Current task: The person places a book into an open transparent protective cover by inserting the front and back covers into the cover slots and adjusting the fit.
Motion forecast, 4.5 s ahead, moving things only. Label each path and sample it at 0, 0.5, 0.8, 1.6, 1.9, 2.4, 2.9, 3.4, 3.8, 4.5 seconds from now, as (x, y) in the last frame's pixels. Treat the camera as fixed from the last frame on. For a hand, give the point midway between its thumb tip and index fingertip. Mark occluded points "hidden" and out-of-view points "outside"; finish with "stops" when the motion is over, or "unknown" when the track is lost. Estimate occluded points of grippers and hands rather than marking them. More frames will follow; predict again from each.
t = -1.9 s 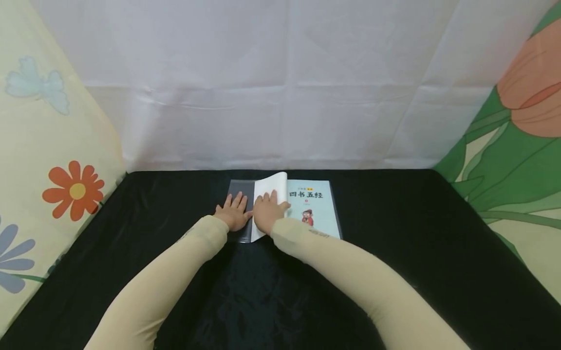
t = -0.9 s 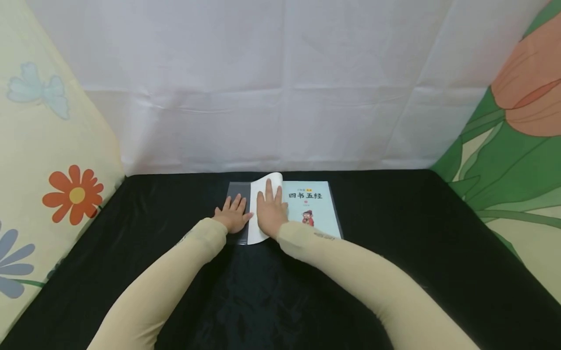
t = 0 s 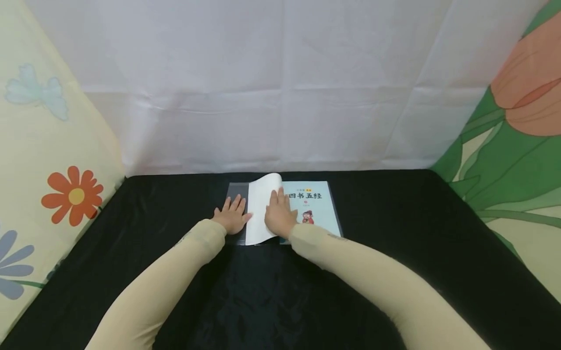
right hand: (282, 197) (279, 199) (278, 200) (285, 199) (284, 199) (281, 204) (280, 207) (282, 212) (282, 212) (283, 217)

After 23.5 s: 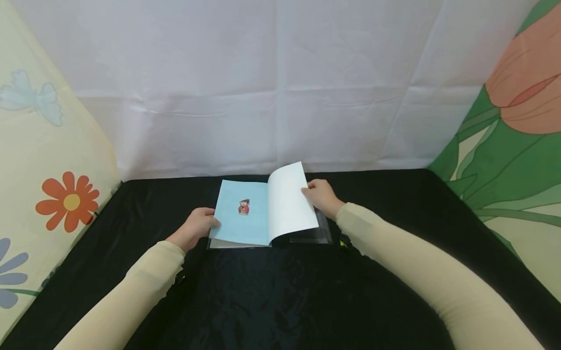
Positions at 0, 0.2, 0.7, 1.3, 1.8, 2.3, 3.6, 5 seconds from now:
light blue paperback book: (266, 209) (267, 210) (266, 211) (264, 210) (263, 210) (264, 211) (259, 211) (250, 213)
left hand: (229, 219) (229, 219) (224, 217) (243, 207) (269, 200) (289, 203) (305, 208) (291, 209)
right hand: (314, 190) (315, 191) (315, 194) (307, 185) (303, 184) (308, 187) (305, 200) (310, 209)

